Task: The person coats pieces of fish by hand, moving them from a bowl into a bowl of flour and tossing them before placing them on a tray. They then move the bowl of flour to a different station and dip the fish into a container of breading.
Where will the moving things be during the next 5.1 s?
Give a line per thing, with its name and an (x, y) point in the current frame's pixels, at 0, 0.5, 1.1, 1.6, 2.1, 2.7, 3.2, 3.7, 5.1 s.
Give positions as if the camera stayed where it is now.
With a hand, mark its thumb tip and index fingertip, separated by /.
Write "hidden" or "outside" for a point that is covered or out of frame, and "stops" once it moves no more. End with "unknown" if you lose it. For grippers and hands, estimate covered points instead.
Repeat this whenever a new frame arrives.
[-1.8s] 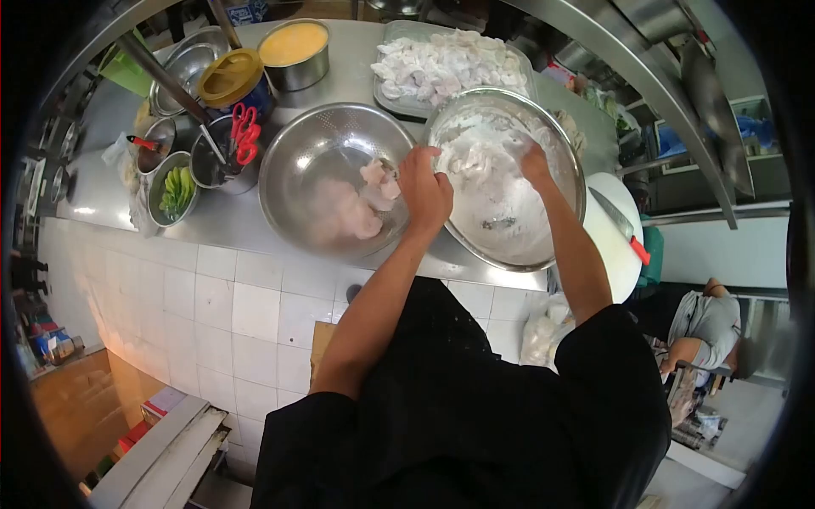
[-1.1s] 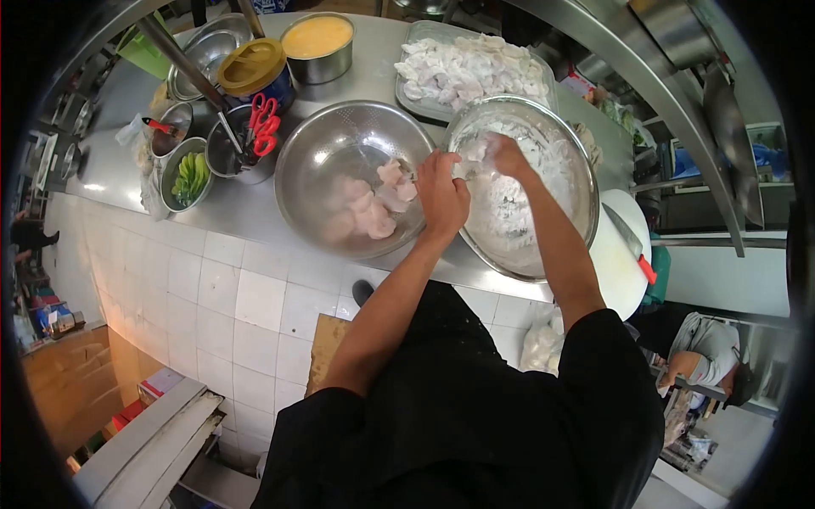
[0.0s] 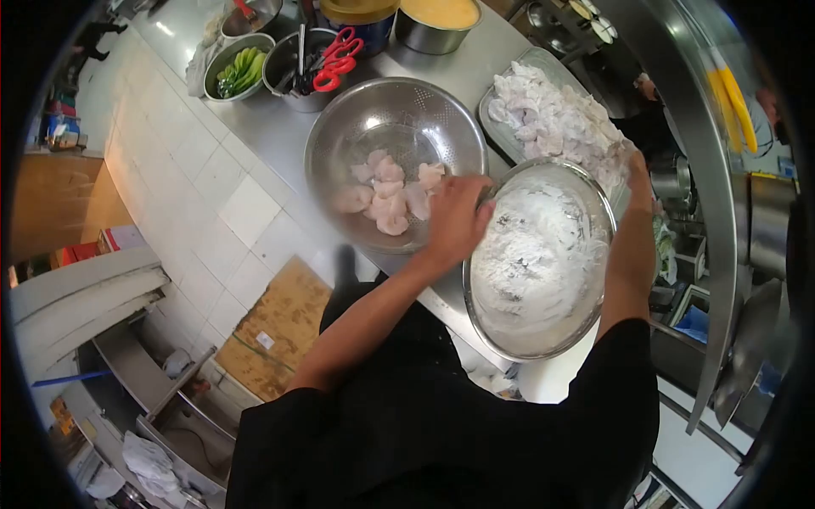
handful of fish pieces: (381, 195) (410, 179) (485, 189) (522, 260) (522, 260) (531, 221) (500, 224) (506, 264) (530, 221)
left hand: (486, 207)/(489, 185) (412, 210)/(433, 189) (499, 193)/(516, 180) (546, 236)/(567, 220) (480, 151)/(497, 135) (496, 200)/(510, 170) (497, 200)/(509, 169) (495, 201)/(506, 171) (493, 200)/(500, 171)
right hand: (624, 141)/(614, 137) (584, 246)/(573, 241) (514, 280)/(514, 270) (576, 286)/(568, 273) (553, 234)/(546, 228) (529, 226)/(537, 209) (505, 203)/(508, 204) (558, 262)/(556, 262) (536, 218)/(535, 206)

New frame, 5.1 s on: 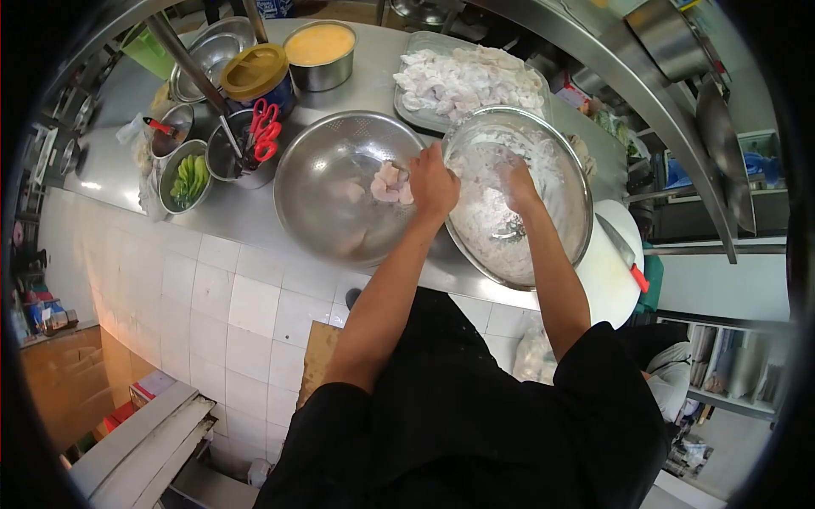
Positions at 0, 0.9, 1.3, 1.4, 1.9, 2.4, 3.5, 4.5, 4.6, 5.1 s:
handful of fish pieces: (486, 172) (471, 200) (487, 168) (481, 168) (483, 211) (468, 215) (468, 191) (481, 186) (485, 168) (490, 158)
right hand: (487, 164)/(481, 156) (470, 205)/(463, 181) (496, 153)/(497, 144) (488, 155)/(492, 148) (482, 206)/(486, 186) (466, 220)/(470, 202) (459, 199)/(464, 173) (477, 185)/(486, 166) (488, 173)/(502, 152) (498, 161)/(508, 141)

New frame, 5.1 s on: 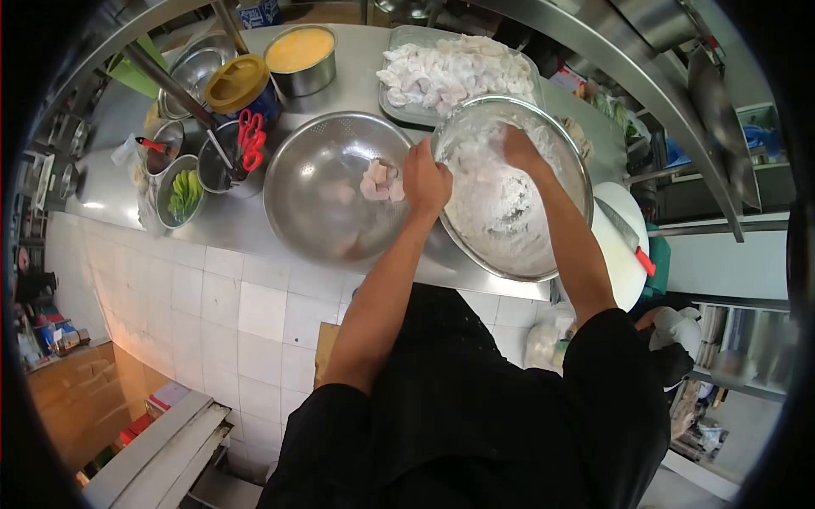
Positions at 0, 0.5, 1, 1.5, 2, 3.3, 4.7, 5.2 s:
handful of fish pieces: (481, 148) (476, 154) (501, 144) (477, 180) (530, 57) hidden hidden hidden
handful of fish pieces: (381, 182) (381, 182) (381, 182) (381, 182) (381, 182) (366, 180) (455, 179) (466, 193)
left hand: (436, 163)/(428, 139) (437, 162)/(429, 138) (436, 164)/(429, 140) (436, 165)/(429, 139) (436, 165)/(426, 140) (368, 192)/(353, 165) (371, 196)/(359, 175) (390, 203)/(395, 190)
right hand: (488, 150)/(498, 129) (471, 166)/(477, 145) (494, 147)/(492, 127) (485, 189)/(478, 168) (527, 58)/(523, 53) (489, 232)/(482, 215) (462, 164)/(464, 158) (498, 180)/(494, 165)

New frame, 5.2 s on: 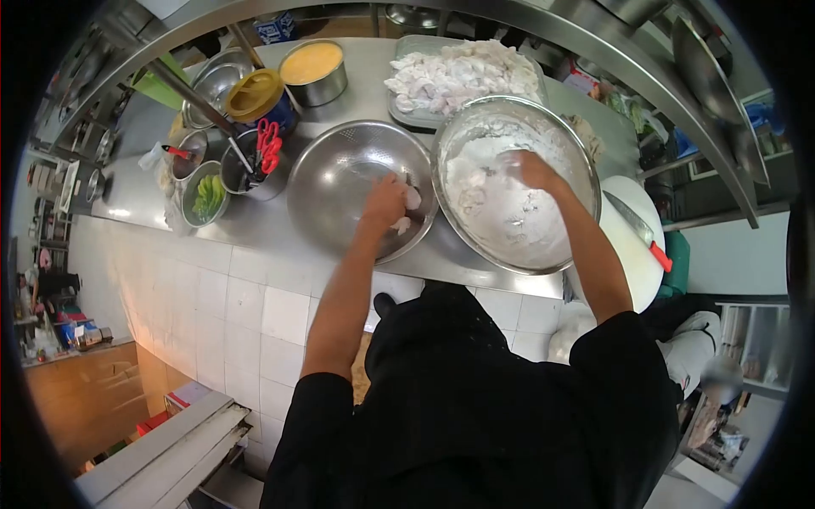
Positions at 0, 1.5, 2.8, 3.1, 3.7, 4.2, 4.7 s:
handful of fish pieces: (474, 191) (466, 187) (509, 221) (469, 192) (480, 169) (469, 174) (473, 156)
left hand: (400, 203)/(405, 190) (438, 159)/(431, 133) (439, 158)/(433, 138) (439, 159)/(435, 140) (439, 158)/(434, 138) stops
right hand: (503, 176)/(500, 163) (458, 170)/(467, 167) (509, 204)/(501, 211) (519, 212)/(519, 213) (507, 185)/(506, 184) (467, 181)/(467, 153) (473, 157)/(477, 148)

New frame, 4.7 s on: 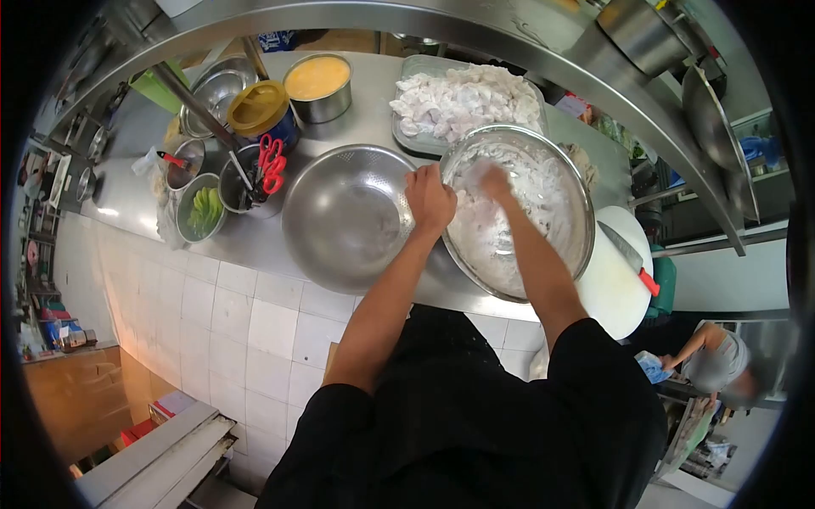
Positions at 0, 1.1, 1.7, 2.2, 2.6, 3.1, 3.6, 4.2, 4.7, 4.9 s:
handful of fish pieces: (475, 185) (475, 220) (483, 185) (488, 202) (477, 223) (488, 183) (474, 186) (473, 182) (469, 231) (485, 249)
left hand: (442, 188)/(437, 165) (444, 193)/(438, 171) (443, 194)/(437, 173) (443, 194)/(436, 173) (443, 195)/(438, 174) (443, 195)/(435, 174) stops
right hand: (473, 184)/(477, 174) (473, 225)/(472, 212) (485, 185)/(481, 169) (498, 198)/(496, 179) (481, 214)/(469, 212) (485, 184)/(493, 170) (476, 187)/(479, 164) (478, 189)/(477, 171) (466, 243)/(458, 218) (498, 264)/(476, 240)

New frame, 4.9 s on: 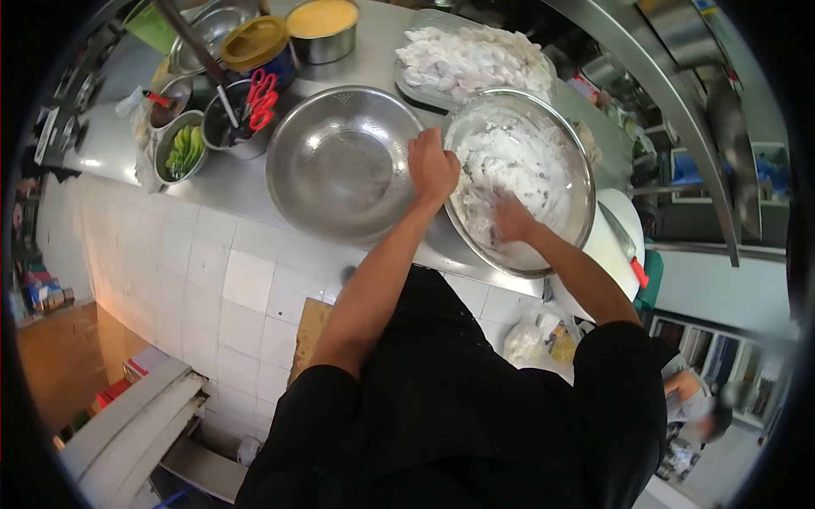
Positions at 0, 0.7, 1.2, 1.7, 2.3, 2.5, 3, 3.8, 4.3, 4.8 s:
handful of fish pieces: (484, 210) (491, 192) (472, 158) (492, 175) (470, 174) (491, 144) (481, 185) (543, 85) (510, 35) (518, 37)
right hand: (493, 229)/(472, 201) (496, 177)/(487, 174) (476, 167)/(466, 148) (505, 150)/(504, 152) (462, 185)/(462, 153) (483, 151)/(484, 135) (483, 193)/(473, 166) (530, 83)/(532, 68) (494, 40)/(499, 26) (538, 145)/(546, 147)

